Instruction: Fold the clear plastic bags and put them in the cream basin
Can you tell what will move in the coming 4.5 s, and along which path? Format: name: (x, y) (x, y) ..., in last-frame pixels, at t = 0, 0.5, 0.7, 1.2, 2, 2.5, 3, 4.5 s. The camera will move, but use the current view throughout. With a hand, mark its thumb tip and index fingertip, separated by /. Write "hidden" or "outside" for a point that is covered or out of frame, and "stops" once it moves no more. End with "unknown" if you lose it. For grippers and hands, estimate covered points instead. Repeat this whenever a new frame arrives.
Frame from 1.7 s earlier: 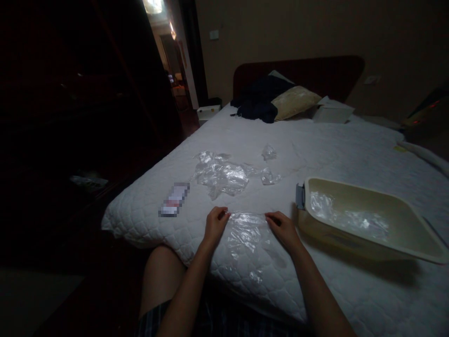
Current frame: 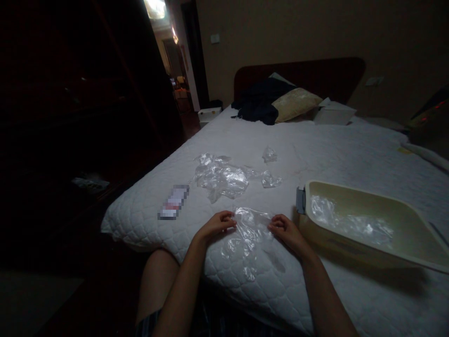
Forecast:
left hand: (236, 222)/(236, 216) (232, 205)/(235, 217) (240, 219)/(237, 222) (237, 219)/(234, 221) (232, 225)/(234, 219) (228, 220)/(233, 216) (234, 231)/(242, 228) (231, 222)/(228, 216)

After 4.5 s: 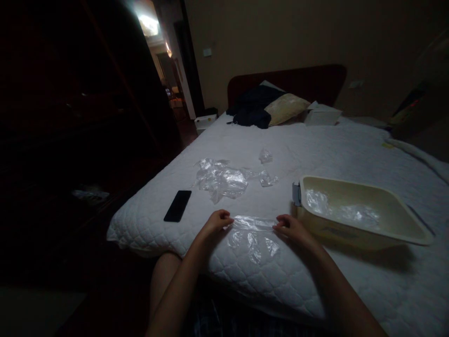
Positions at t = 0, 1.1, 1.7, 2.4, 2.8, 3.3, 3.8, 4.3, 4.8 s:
clear plastic bag: (253, 235) (253, 232) (255, 233) (255, 235) (251, 236) (257, 234) (250, 226) (245, 231) (244, 231)
left hand: (234, 220)/(231, 215) (236, 224)/(240, 218) (236, 227)/(241, 225) (231, 246)/(242, 242) (232, 247)/(243, 242) (231, 246)/(241, 241) (232, 248)/(242, 240) (237, 267)/(248, 260) (231, 231)/(238, 226)
right hand: (275, 227)/(277, 221) (271, 229)/(269, 211) (278, 231)/(270, 228) (276, 233)/(266, 228) (261, 231)/(258, 233) (278, 230)/(276, 230) (262, 229)/(258, 226) (255, 222)/(251, 218) (257, 233)/(250, 226)

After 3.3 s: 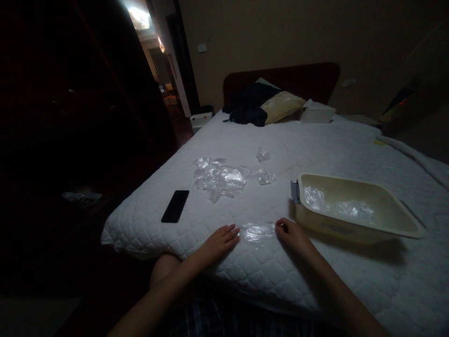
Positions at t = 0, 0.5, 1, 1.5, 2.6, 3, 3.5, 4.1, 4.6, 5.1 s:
clear plastic bag: (257, 232) (250, 225) (245, 230) (244, 230) (245, 219) (246, 216) stops
left hand: (231, 245)/(241, 240) (232, 247)/(242, 239) (238, 266)/(249, 259) (231, 230)/(237, 225) (239, 225)/(240, 226) (241, 220)/(239, 224) (240, 218)/(240, 222) (242, 216)/(240, 221) (239, 222)/(246, 215) (240, 220)/(243, 214)
right hand: (278, 228)/(275, 228) (262, 227)/(257, 224) (255, 221)/(250, 216) (256, 232)/(249, 225) (254, 227)/(251, 225) (254, 224)/(253, 220) (255, 225)/(252, 214) (252, 226)/(247, 217) stops

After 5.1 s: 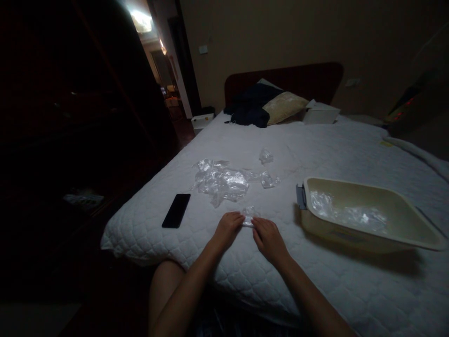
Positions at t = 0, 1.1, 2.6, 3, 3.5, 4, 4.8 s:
clear plastic bag: (248, 218) (258, 236) (364, 202) (375, 218) (376, 219) (363, 215) (356, 216)
left hand: (243, 225)/(246, 219) (252, 230)/(249, 231) (242, 223)/(245, 225) stops
right hand: (256, 231)/(250, 222) (269, 221)/(263, 219) (354, 199)/(351, 198) (369, 208)/(366, 202) (381, 204)/(379, 190) (370, 216)/(367, 209) (348, 214)/(356, 214)

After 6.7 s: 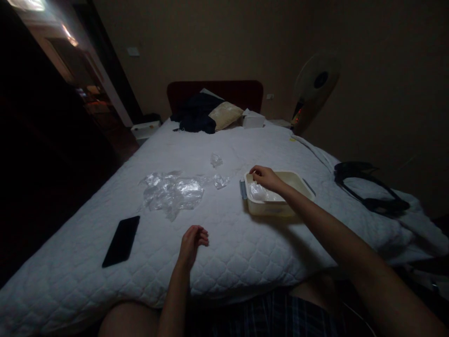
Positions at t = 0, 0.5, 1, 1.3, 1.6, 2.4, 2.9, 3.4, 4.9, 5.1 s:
left hand: (199, 227)/(203, 230) (197, 227)/(200, 232) (174, 211)/(170, 205) (177, 212)/(177, 207) (164, 218)/(163, 210) (134, 233)/(116, 232) (121, 236)/(112, 235) (100, 251)/(112, 252) (173, 222)/(171, 213) (176, 217)/(177, 211)
right hand: (254, 175)/(249, 174) (209, 213)/(207, 208) (211, 214)/(210, 209) stops

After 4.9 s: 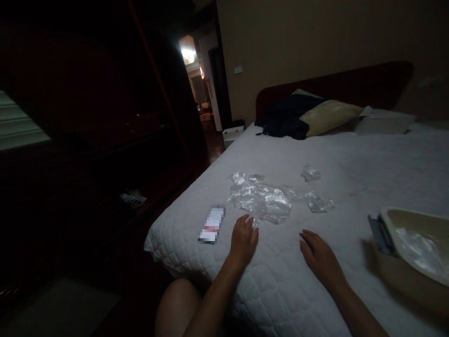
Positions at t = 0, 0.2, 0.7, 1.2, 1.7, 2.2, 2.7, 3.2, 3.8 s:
clear plastic bag: (253, 220) (251, 213) (250, 211) (283, 242) (300, 244) (312, 253) (288, 247) (305, 267) (302, 262)
left hand: (256, 229)/(256, 218) (258, 223)/(260, 218) (255, 225)/(257, 226) (275, 227)/(282, 245) (298, 256)/(288, 233) (296, 253)/(295, 247) (267, 229)/(273, 234) (296, 250)/(286, 247) (260, 228)/(277, 237)
right hand: (302, 242)/(300, 235) (302, 242)/(300, 234) (301, 241)/(299, 233) (297, 252)/(297, 237) (312, 241)/(307, 243) (315, 256)/(309, 259) (345, 241)/(306, 237) (311, 251)/(305, 244) (318, 244)/(311, 240)

